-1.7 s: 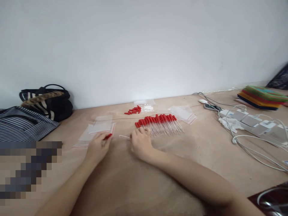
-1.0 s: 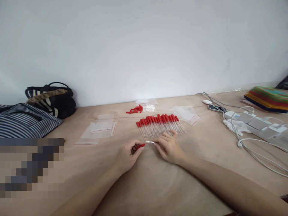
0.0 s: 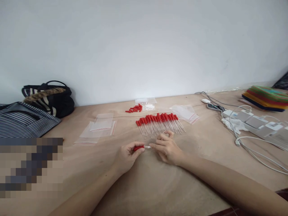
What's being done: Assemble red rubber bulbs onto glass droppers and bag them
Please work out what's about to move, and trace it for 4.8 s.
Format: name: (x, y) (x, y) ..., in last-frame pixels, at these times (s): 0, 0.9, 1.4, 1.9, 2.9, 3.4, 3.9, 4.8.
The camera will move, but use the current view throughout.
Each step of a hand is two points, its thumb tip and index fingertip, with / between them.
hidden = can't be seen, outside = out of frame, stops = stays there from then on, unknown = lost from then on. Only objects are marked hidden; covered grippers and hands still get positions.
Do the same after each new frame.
red rubber bulb: (139, 148) (138, 149) (139, 146) (160, 121) hidden hidden hidden hidden
clear glass dropper tube: (149, 147) (147, 148) (147, 145) (163, 128) hidden hidden hidden hidden
clear zip bag: (105, 129) (105, 129) (105, 129) (105, 129) (121, 135) (117, 139) (115, 140) (131, 156)
clear zip bag: (102, 122) (102, 122) (102, 122) (102, 122) (111, 127) (100, 128) stops
left hand: (142, 150)/(144, 146) (143, 151)/(143, 144) (144, 148)/(144, 147) (114, 133)/(112, 132) (122, 137)/(124, 132) (106, 134)/(105, 129) (125, 140)/(127, 134) (147, 173)/(146, 141)
right hand: (156, 148)/(150, 148) (152, 147)/(148, 148) (150, 146)/(148, 146) (163, 129)/(161, 130) (139, 149)/(136, 135) (140, 176)/(132, 157) (146, 161)/(141, 152) (154, 156)/(149, 153)

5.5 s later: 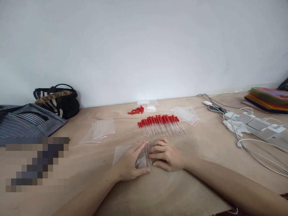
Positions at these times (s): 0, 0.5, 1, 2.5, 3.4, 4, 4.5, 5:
clear zip bag: (133, 156) (134, 155) (136, 155) (137, 154) (137, 153) (138, 153) (140, 154) (140, 154)
glass dropper with red bulb: hidden hidden hidden (158, 141) (144, 153) (139, 149) stops
left hand: (149, 172)/(149, 142) (149, 169)/(147, 141) (149, 165)/(148, 142) (149, 165)/(148, 142) (148, 164)/(146, 141) (144, 164)/(143, 141) (141, 165)/(141, 142) (142, 166)/(141, 143)
right hand: (154, 165)/(148, 161) (155, 180)/(141, 160) (158, 142)/(158, 141) (158, 141)/(158, 141) (152, 152)/(151, 152) (154, 141)/(154, 143) (160, 117)/(161, 116) (164, 109)/(165, 112)

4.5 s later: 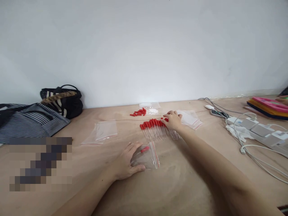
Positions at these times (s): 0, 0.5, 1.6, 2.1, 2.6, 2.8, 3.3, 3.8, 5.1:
glass dropper with red bulb: (168, 124) (168, 123) (148, 155) (143, 153) stops
glass dropper with red bulb: hidden hidden hidden hidden (157, 126) (158, 126) (161, 123) (168, 140) (144, 156)
right hand: (162, 120)/(164, 118) (167, 112)/(168, 114) (154, 152)/(153, 153) (158, 135)/(157, 134) (156, 120)/(156, 120) (157, 120)/(157, 119) (161, 117)/(161, 117) (172, 131)/(172, 133) (152, 153)/(153, 154)

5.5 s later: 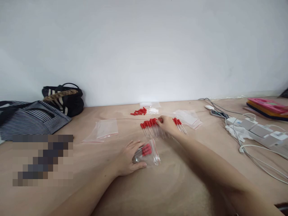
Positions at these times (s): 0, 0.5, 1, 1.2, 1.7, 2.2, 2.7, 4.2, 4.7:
glass dropper with red bulb: (159, 125) (158, 124) (169, 136) (168, 140) (166, 141) (148, 156) (144, 156) stops
glass dropper with red bulb: hidden hidden hidden hidden hidden hidden hidden (162, 148) (153, 156)
right hand: (158, 122)/(158, 121) (156, 116)/(157, 118) (171, 123)/(171, 124) (172, 131)/(172, 132) (170, 136)/(170, 136) (155, 155)/(151, 158) (166, 128)/(165, 128) (163, 146)/(164, 142) (159, 158)/(155, 159)

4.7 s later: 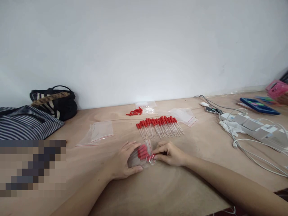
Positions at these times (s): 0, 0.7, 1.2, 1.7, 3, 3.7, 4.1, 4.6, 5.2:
clear zip bag: (139, 154) (136, 160) (134, 143) (134, 142) (135, 142) (132, 142) stops
left hand: (141, 169)/(142, 145) (137, 175)/(144, 153) (133, 159)/(133, 151) (131, 158)/(134, 156) (129, 154)/(133, 152) (130, 155)/(134, 155) (131, 154)/(136, 155) (129, 155)/(133, 154) (124, 155)/(129, 154)
right hand: (155, 158)/(151, 160) (152, 152)/(149, 146) (147, 150)/(146, 151) (145, 147)/(146, 150) (146, 146)/(145, 148) (142, 148)/(140, 149) (142, 148)/(140, 151) (139, 149)/(138, 151) (137, 149)/(135, 151)

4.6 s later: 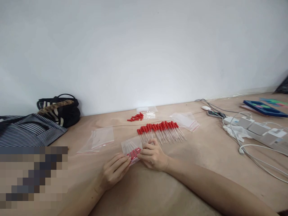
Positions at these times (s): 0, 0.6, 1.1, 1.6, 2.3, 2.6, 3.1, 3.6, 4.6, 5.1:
clear zip bag: (133, 149) (133, 148) (133, 148) (132, 147) (129, 148) (130, 148) (131, 149) (129, 149) (121, 134) (120, 135)
left hand: (130, 161)/(133, 161) (125, 162)/(130, 161) (129, 162)/(134, 161) (129, 159)/(133, 160) (129, 159)/(133, 158) (128, 159)/(133, 158) (124, 160)/(129, 158) (120, 161)/(126, 160) (120, 143)/(124, 139) (100, 143)/(101, 144)
right hand: (141, 155)/(139, 158) (138, 156)/(137, 157) (136, 157)/(134, 159) (139, 153)/(137, 155) (138, 154)/(136, 155) (138, 154)/(136, 157) (140, 152)/(137, 154) (142, 149)/(142, 151) (163, 154)/(160, 154) (162, 155)/(159, 156)

